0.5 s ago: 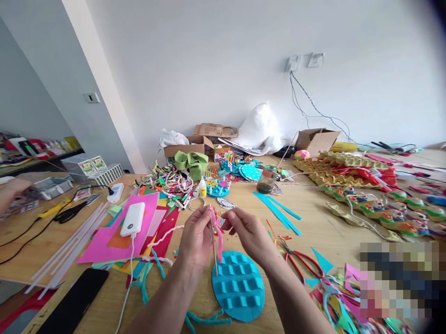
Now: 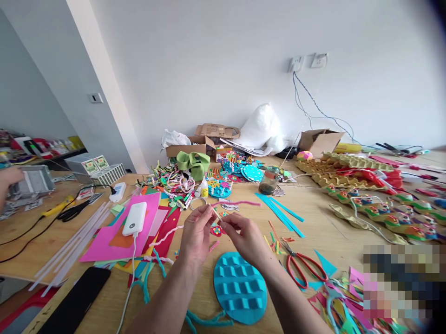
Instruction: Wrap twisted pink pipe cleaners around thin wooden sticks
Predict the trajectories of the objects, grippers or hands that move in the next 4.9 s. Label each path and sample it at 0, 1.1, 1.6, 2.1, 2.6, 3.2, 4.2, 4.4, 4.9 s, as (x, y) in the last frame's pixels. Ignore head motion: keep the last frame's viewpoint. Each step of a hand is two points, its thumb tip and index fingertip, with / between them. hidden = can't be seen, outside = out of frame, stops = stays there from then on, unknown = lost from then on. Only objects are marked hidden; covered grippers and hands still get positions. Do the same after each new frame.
pink pipe cleaner: (226, 205) (240, 211) (240, 211) (227, 231) (236, 224) (243, 227) (239, 227) (240, 226) (243, 221)
thin wooden stick: (224, 222) (240, 233) (240, 233) (221, 221) (240, 209) (246, 202) (247, 204) (250, 204) (253, 193)
left hand: (214, 209)/(213, 208) (229, 222)/(228, 225) (227, 219)/(226, 224) (221, 214)/(218, 218) (213, 214)/(213, 213) (220, 222)/(224, 219) (217, 214)/(218, 223) (218, 215)/(217, 224) (227, 220)/(224, 214)
right hand: (222, 222)/(219, 229) (231, 215)/(228, 220) (230, 215)/(229, 221) (224, 225)/(218, 227) (219, 222)/(214, 222) (225, 216)/(224, 223) (223, 217)/(220, 219) (224, 219)/(222, 222) (228, 214)/(227, 218)

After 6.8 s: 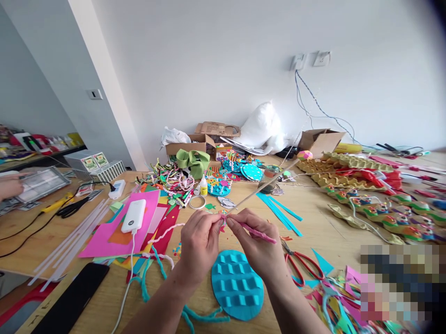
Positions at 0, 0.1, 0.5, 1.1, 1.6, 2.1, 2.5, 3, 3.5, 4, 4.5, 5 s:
pink pipe cleaner: (245, 227) (247, 228) (249, 233) (250, 227) (247, 227) (255, 237) (250, 227) (244, 224) (253, 234) (248, 226) (241, 224) (240, 225)
thin wooden stick: (258, 190) (258, 188) (262, 192) (261, 189) (263, 191) (269, 195) (261, 188) (261, 191) (266, 193) (263, 190) (258, 191) (250, 186)
left hand: (222, 222)/(228, 220) (223, 223)/(227, 222) (224, 225)/(228, 233) (228, 227)/(229, 225) (224, 226)/(228, 224) (232, 240)/(235, 245) (234, 234)/(233, 223) (225, 227)/(228, 226) (233, 237)/(236, 239) (234, 233)/(237, 233) (230, 230)/(232, 228) (229, 226)/(234, 230)
right hand: (228, 220)/(224, 222) (230, 221)/(224, 222) (230, 227)/(225, 227) (232, 223)/(230, 228) (232, 224)/(227, 224) (239, 238)/(234, 241) (234, 224)/(232, 228) (235, 223)/(234, 228) (241, 233)/(240, 239) (236, 228)/(235, 231) (233, 225)/(232, 225) (236, 224)/(236, 233)

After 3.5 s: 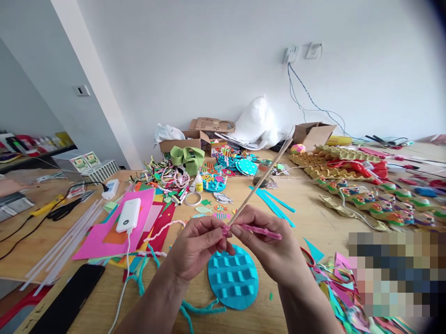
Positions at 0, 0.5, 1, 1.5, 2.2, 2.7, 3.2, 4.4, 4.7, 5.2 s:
pink pipe cleaner: (244, 227) (240, 220) (233, 218) (232, 220) (225, 221) (224, 222) (220, 219) (222, 219) (223, 225) (223, 222)
thin wooden stick: (257, 186) (254, 184) (250, 185) (241, 181) (248, 181) (257, 196) (244, 185) (248, 187) (252, 194) (246, 189)
left hand: (225, 232)/(228, 234) (226, 228)/(230, 227) (223, 225)/(225, 223) (221, 221)/(226, 224) (217, 222)/(221, 226) (223, 223)/(224, 231) (219, 215)/(218, 226) (223, 222)/(227, 223) (221, 224)/(227, 232) (224, 225)/(229, 230)
right hand: (233, 227)/(232, 233) (228, 223)/(227, 226) (225, 220)/(224, 220) (228, 219)/(228, 227) (231, 224)/(227, 225) (226, 224)/(229, 230) (227, 220)/(230, 230) (226, 218)/(227, 226) (228, 224)/(229, 233) (226, 220)/(228, 228)

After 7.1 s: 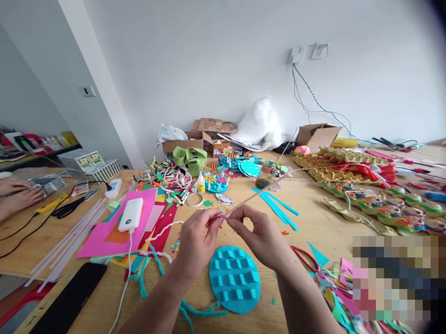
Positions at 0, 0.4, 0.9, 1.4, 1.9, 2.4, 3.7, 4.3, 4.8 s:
pink pipe cleaner: (223, 217) (225, 225) (228, 223) (225, 218) (226, 228) (229, 228) (227, 230) (222, 215) (221, 213)
thin wooden stick: (254, 195) (257, 196) (261, 199) (258, 195) (261, 204) (263, 202) (255, 200) (244, 191) (240, 191)
left hand: (220, 219)/(223, 216) (225, 222)/(228, 232) (227, 228)/(233, 229) (220, 221)/(225, 217) (225, 226)/(228, 235) (227, 230)/(233, 232) (225, 231)/(230, 239) (222, 218)/(226, 219) (223, 217)/(223, 215)
right hand: (230, 218)/(231, 226) (233, 223)/(233, 230) (235, 223)/(237, 231) (230, 219)/(231, 226) (235, 228)/(236, 236) (235, 227)/(235, 233) (239, 227)/(237, 233) (232, 215)/(231, 222) (228, 214)/(229, 222)

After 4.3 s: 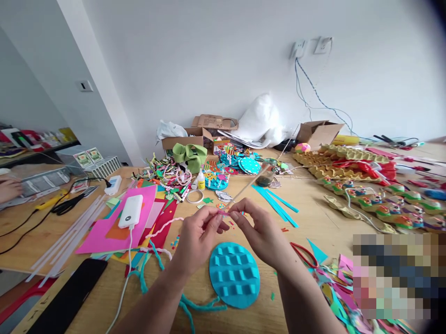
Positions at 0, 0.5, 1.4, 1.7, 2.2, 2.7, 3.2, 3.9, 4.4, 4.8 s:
pink pipe cleaner: (223, 212) (222, 210) (223, 216) (223, 215) (225, 219) (226, 216) (222, 215) (222, 217) (228, 223) (233, 219)
thin wooden stick: (245, 188) (241, 188) (239, 193) (242, 192) (234, 188) (236, 188) (235, 189) (236, 194) (247, 195) (249, 192)
left hand: (223, 216)/(227, 216) (223, 214)/(224, 212) (224, 214)/(222, 223) (224, 213)/(220, 224) (227, 215)/(221, 222) (228, 214)/(224, 223) (227, 213)/(222, 223) (228, 212)/(224, 223) (223, 210)/(237, 218) (234, 220)/(238, 222)
right hand: (232, 212)/(231, 219) (229, 211)/(230, 219) (231, 215)/(231, 225) (231, 215)/(231, 224) (228, 210)/(230, 215) (228, 210)/(229, 215) (229, 207)/(227, 216) (223, 206)/(229, 218) (236, 201)/(239, 212) (237, 200)/(239, 212)

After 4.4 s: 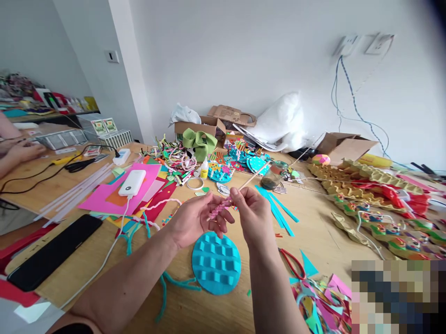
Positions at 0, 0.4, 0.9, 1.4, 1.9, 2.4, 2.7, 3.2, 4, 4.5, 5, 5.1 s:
thin wooden stick: (245, 185) (248, 182) (234, 184) (243, 184) (239, 185) (233, 185) (231, 185) (231, 189) (233, 189) stops
left hand: (217, 194)/(229, 206) (225, 206)/(230, 210) (214, 196)/(216, 217) (219, 204)/(215, 222) (217, 201)/(213, 219) (218, 194)/(218, 212) (218, 195)/(219, 208) (220, 198)/(221, 213) stops
right hand: (232, 188)/(233, 201) (233, 188)/(233, 201) (217, 195)/(221, 208) (220, 196)/(224, 212) (218, 196)/(219, 208) (219, 189)/(223, 204) (220, 190)/(222, 203) (220, 190)/(220, 204) (224, 190)/(223, 204) stops

